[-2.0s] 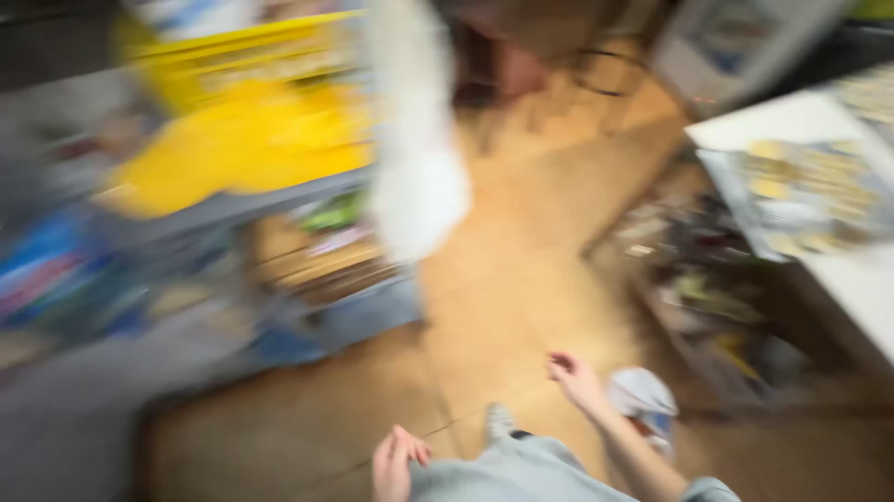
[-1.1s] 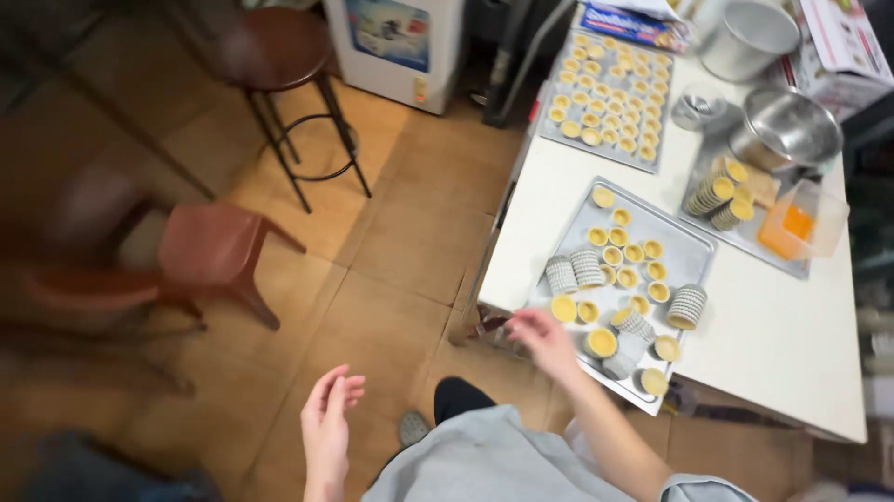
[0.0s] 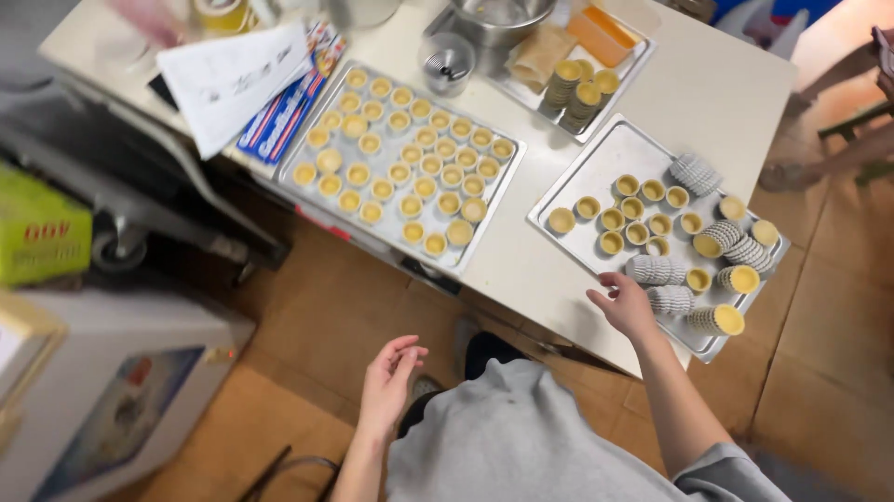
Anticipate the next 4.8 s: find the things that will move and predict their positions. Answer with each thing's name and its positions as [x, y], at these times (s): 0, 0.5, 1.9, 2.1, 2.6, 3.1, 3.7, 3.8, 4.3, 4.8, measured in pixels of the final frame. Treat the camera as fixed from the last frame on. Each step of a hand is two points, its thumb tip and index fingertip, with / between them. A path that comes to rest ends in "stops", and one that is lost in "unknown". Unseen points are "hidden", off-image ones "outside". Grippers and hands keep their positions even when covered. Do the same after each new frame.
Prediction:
metal baking tray with tart shells and stacked molds: [659, 234] [659, 234] [677, 249] [685, 249] [683, 249] [687, 256] [681, 257] [680, 262] [661, 267] [661, 267]
left hand: [413, 350]/[418, 338] [441, 257]/[447, 247] [406, 197]/[414, 196] [404, 198]/[415, 197] [417, 209]/[427, 210] [438, 221]/[446, 219] [480, 229]/[488, 226] [474, 235]/[481, 232] [474, 244]/[483, 243] [539, 263]/[546, 244]
right hand: [589, 293]/[600, 279] [576, 245]/[607, 234] [563, 236]/[589, 241] [573, 231]/[596, 236] [567, 253]/[596, 253] [551, 247]/[585, 238] [561, 274]/[575, 274] [560, 281]/[573, 282] [566, 259]/[585, 256] [695, 307]/[732, 303]

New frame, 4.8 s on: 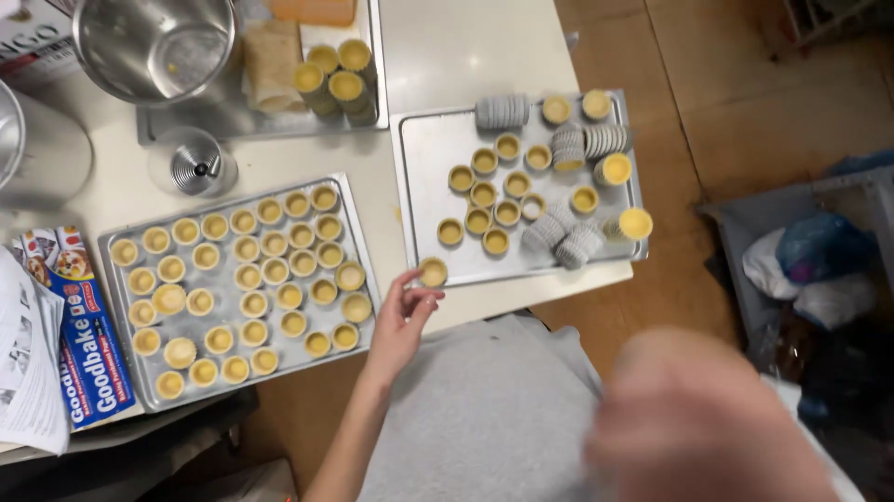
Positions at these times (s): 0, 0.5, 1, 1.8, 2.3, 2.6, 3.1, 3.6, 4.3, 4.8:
stack of dough-lined fluted tart molds: [548, 230] [548, 230] [559, 224] [526, 261] [529, 263] [503, 259] [444, 279] [447, 274] [417, 217] [501, 225]
dough-lined fluted tart mold: hidden hidden hidden hidden [551, 236] [535, 233] [481, 245] stops
left hand: [429, 298]/[422, 270] [534, 259]/[523, 230] [552, 249]/[530, 239] [548, 288]/[524, 243] [542, 278]/[521, 249] [525, 269]/[499, 248] [467, 279]/[439, 269] [470, 276]/[443, 264] [442, 220]/[409, 206] [511, 225]/[485, 213]
right hand: [557, 396]/[582, 373] [565, 261]/[603, 227] [567, 256]/[600, 223] [517, 253]/[516, 246] [540, 233]/[531, 237] [538, 227]/[522, 228] [482, 266]/[465, 235] [484, 267]/[472, 234] [508, 252]/[505, 226] [499, 259]/[501, 200]

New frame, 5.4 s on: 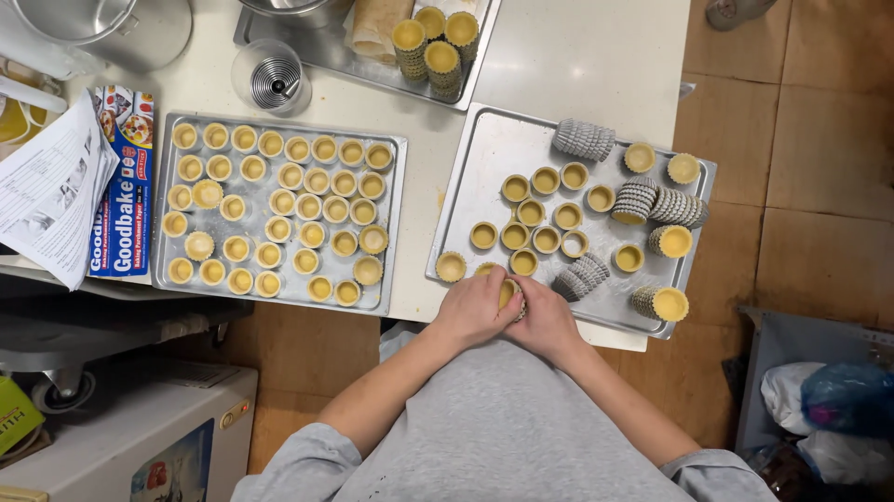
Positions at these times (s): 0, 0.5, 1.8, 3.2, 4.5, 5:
stack of dough-lined fluted tart molds: [511, 297] [508, 307] [533, 298] [543, 294] [533, 291] [526, 290]
dough-lined fluted tart mold: hidden hidden hidden [490, 283] [493, 173] [493, 173]
left hand: [521, 297]/[503, 280] [512, 306]/[496, 294] [477, 235]/[472, 196] [485, 289]/[492, 279] [526, 284]/[517, 258] [523, 279]/[514, 269]
right hand: [497, 317]/[507, 275] [495, 326]/[503, 295] [508, 308]/[528, 272] [521, 313]/[536, 274] [518, 311]/[530, 269] [508, 310]/[522, 264]

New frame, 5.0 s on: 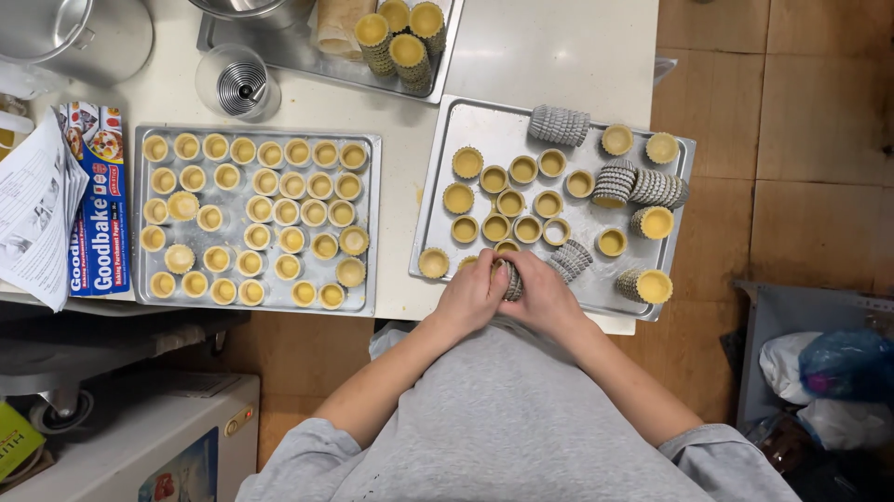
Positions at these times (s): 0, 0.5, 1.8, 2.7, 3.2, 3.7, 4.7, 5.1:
stack of dough-lined fluted tart molds: [508, 280] [510, 285] [526, 280] [536, 294] [547, 289] [519, 276] [519, 288] [515, 292]
dough-lined fluted tart mold: hidden hidden hidden [464, 234] [476, 144] [468, 138] stops
left hand: [505, 269]/[496, 260] [496, 271]/[502, 268] [511, 277]/[510, 260] [482, 241]/[468, 213] [482, 163]/[477, 128] [524, 283]/[514, 253] [500, 269]/[506, 268] [494, 277]/[509, 279]
right hand: [492, 301]/[502, 254] [499, 307]/[496, 259] [517, 283]/[516, 268] [551, 288]/[531, 282] [566, 279]/[548, 277] [527, 268]/[515, 260] [507, 288]/[514, 268] [503, 293]/[512, 274]

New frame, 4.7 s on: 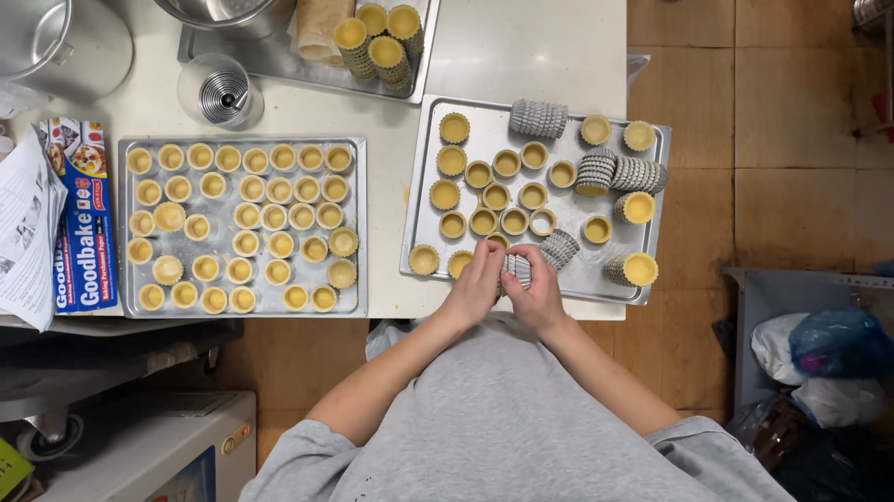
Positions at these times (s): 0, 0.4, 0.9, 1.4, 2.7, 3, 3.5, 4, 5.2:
stack of dough-lined fluted tart molds: [515, 272] [512, 277] [547, 271] [554, 265] [521, 275] [519, 281] [570, 271] [590, 283] [499, 277]
dough-lined fluted tart mold: hidden hidden [472, 225] [491, 142] [493, 131] stops
dough-lined fluted tart mold: hidden hidden hidden hidden hidden hidden [499, 268] [516, 262] [524, 254]
left hand: [496, 254]/[502, 253] [491, 264]/[506, 265] [488, 228]/[472, 208] [496, 156]/[494, 121] [501, 266]/[511, 267] [499, 271]/[506, 273] [519, 279]/[503, 245] [528, 280]/[544, 253] [511, 281]/[501, 254]
right hand: [504, 272]/[510, 253] [500, 278]/[508, 259] [569, 261]/[549, 253] [570, 254]/[552, 249] [515, 278]/[520, 257] [517, 284]/[518, 265] [595, 264]/[560, 262] [615, 277]/[585, 269] [511, 264]/[495, 272]

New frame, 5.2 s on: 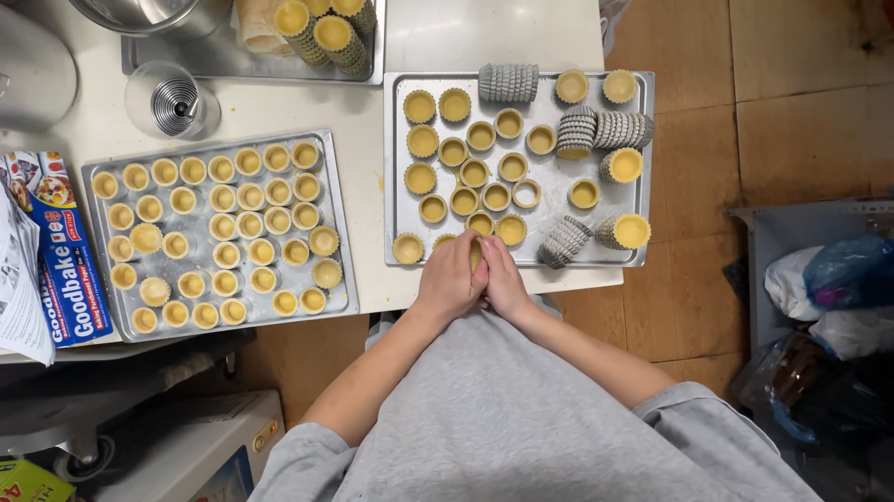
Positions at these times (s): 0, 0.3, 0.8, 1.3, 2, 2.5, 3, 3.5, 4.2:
fluted yellow pastry shell: [474, 257] [477, 267] [472, 259] [485, 259] [474, 254] [446, 254] [391, 248] [375, 263] [277, 334]
empty fluted metal tart mold: hidden hidden [501, 263] [501, 262] [527, 251] [518, 245] [516, 241] [468, 200] [256, 164]
left hand: [488, 260]/[476, 233] [491, 274]/[481, 246] [454, 256]/[470, 241] [479, 263]/[479, 236] [451, 239]/[485, 237] [416, 237]/[458, 238] [377, 228]/[392, 223] [362, 252]/[380, 243] [259, 330]/[276, 315]
right hand: [489, 242]/[475, 252] [497, 254]/[478, 257] [519, 249]/[491, 253] [514, 248]/[493, 248] [549, 225]/[506, 245] [534, 225]/[505, 228] [519, 224]/[505, 224] [462, 196]/[455, 185] [256, 160]/[245, 156]

